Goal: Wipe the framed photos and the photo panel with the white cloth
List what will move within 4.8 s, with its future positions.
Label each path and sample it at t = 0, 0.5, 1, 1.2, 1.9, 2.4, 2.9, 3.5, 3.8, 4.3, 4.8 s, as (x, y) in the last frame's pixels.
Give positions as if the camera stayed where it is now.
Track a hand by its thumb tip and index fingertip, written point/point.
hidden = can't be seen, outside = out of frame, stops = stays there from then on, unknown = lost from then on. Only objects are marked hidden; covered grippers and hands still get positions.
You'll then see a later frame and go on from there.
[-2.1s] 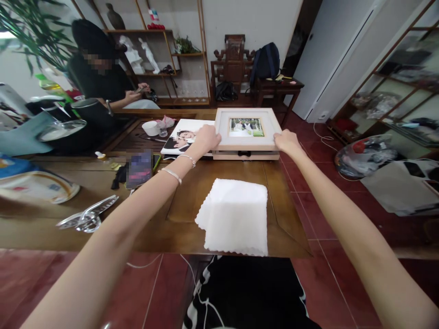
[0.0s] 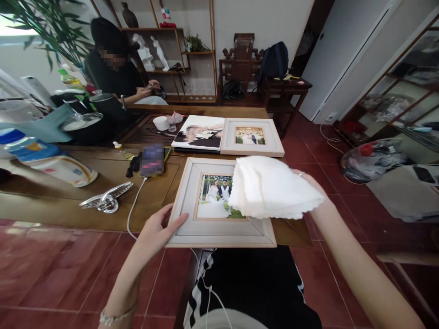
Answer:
light wooden framed wedding photo with green garden background: (221, 196) (220, 198) (220, 198) (220, 198) (220, 198) (220, 198) (220, 198) (220, 198) (220, 197) (228, 194) (230, 194)
white cloth: (273, 188) (265, 192) (266, 188) (269, 174) (266, 165) (260, 163) (257, 175) (293, 164) (295, 160) (267, 169) (265, 164)
left hand: (189, 215)/(185, 207) (243, 178)/(238, 175) (248, 165)/(241, 152) (246, 154)/(239, 142) (250, 144)/(246, 142) (255, 145)/(255, 141) (247, 160)/(247, 151) (225, 177)/(231, 169) (194, 200)/(188, 181) (197, 201)/(200, 186) (197, 203)/(203, 186)
right hand: (286, 168)/(281, 170) (277, 175)/(283, 160) (288, 170)/(287, 150) (286, 167)/(297, 139) (279, 163)/(297, 122) (282, 141)/(294, 128) (282, 163)/(290, 158) (304, 162)/(310, 157) (289, 182)/(284, 188) (259, 185)/(249, 182) (258, 178)/(247, 173)

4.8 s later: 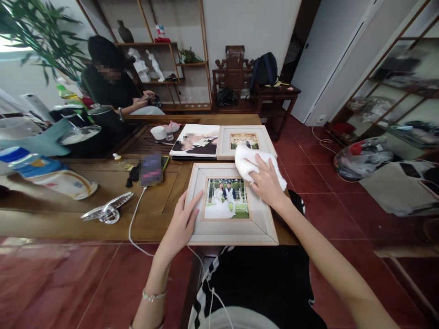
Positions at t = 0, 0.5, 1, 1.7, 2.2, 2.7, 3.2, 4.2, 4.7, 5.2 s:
white cloth: (259, 168) (257, 171) (256, 170) (258, 181) (258, 207) (253, 171) (261, 224) (261, 221) (256, 164) (260, 215)
left hand: (196, 209)/(201, 192) (197, 203)/(201, 188) (197, 200)/(205, 185) (196, 198)/(204, 185) (200, 201)/(204, 187) (199, 201)/(207, 188) (199, 201)/(206, 189) (198, 199)/(207, 188) (202, 196)/(211, 185) (202, 197)/(209, 185)
right hand: (253, 182)/(242, 178) (251, 186)/(240, 181) (250, 185)/(240, 181) (252, 198)/(241, 196) (264, 230)/(246, 229) (249, 187)/(235, 184) (258, 252)/(239, 249) (251, 248)/(235, 239) (255, 181)/(242, 174) (259, 242)/(240, 235)

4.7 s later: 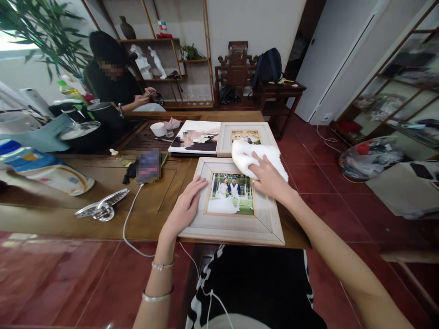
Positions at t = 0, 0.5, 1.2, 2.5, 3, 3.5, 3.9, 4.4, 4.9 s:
white cloth: (259, 162) (262, 215) (254, 164) (257, 170) (260, 200) (260, 163) (262, 197) (261, 173) (269, 216)
left hand: (200, 194)/(210, 183) (200, 195)/(209, 183) (201, 196)/(209, 183) (203, 197)/(211, 183) (207, 188)/(216, 178) stops
right hand: (257, 180)/(243, 172) (261, 245)/(240, 237) (253, 180)/(236, 173) (255, 189)/(238, 184) (260, 227)/(244, 227) (256, 183)/(241, 176) (259, 223)/(241, 218) (254, 190)/(241, 180) (266, 245)/(242, 238)

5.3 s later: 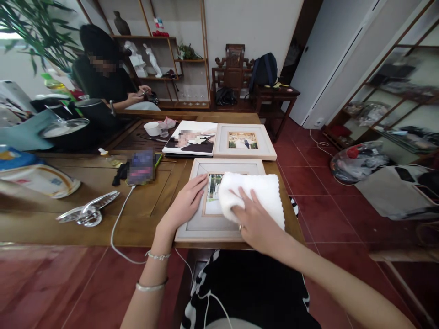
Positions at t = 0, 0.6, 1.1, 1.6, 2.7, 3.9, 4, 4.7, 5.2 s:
white cloth: (252, 200) (251, 199) (249, 198) (247, 191) (238, 205) (242, 201) (241, 188) (247, 216) (276, 167)
right hand: (246, 220)/(228, 210) (248, 223)/(229, 217) (247, 218)/(228, 213) (243, 214)/(226, 208) (232, 232)/(217, 224) (238, 223)/(220, 217) (235, 208)/(219, 200) (228, 243)/(223, 240) (280, 177)/(274, 175)

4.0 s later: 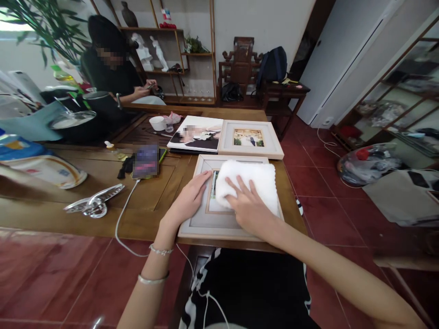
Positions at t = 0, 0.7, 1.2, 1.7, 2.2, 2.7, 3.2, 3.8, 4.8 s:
white cloth: (246, 186) (252, 215) (284, 167) (232, 160) (277, 180) (280, 156) (272, 179) (273, 198) (267, 212)
right hand: (240, 207)/(223, 198) (231, 242)/(226, 238) (289, 177)/(282, 175) (233, 174)/(218, 173) (276, 201)/(256, 196) (298, 180)/(279, 176) (275, 197)/(253, 192) (277, 221)/(249, 205) (258, 235)/(241, 222)

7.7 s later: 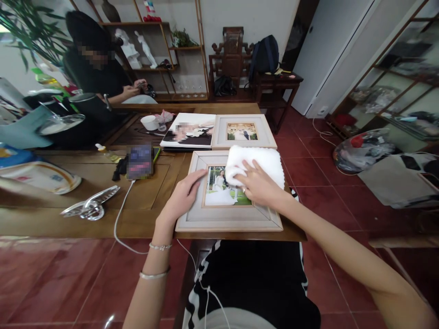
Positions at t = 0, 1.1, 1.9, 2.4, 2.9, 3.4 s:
white cloth: (255, 167) (249, 165) (253, 161) (257, 209) (253, 156) (253, 185)
right hand: (244, 185)/(231, 177) (237, 182)/(226, 175) (251, 177)/(232, 165) (258, 230)/(231, 224) (253, 179)/(232, 171) (252, 210)/(231, 204)

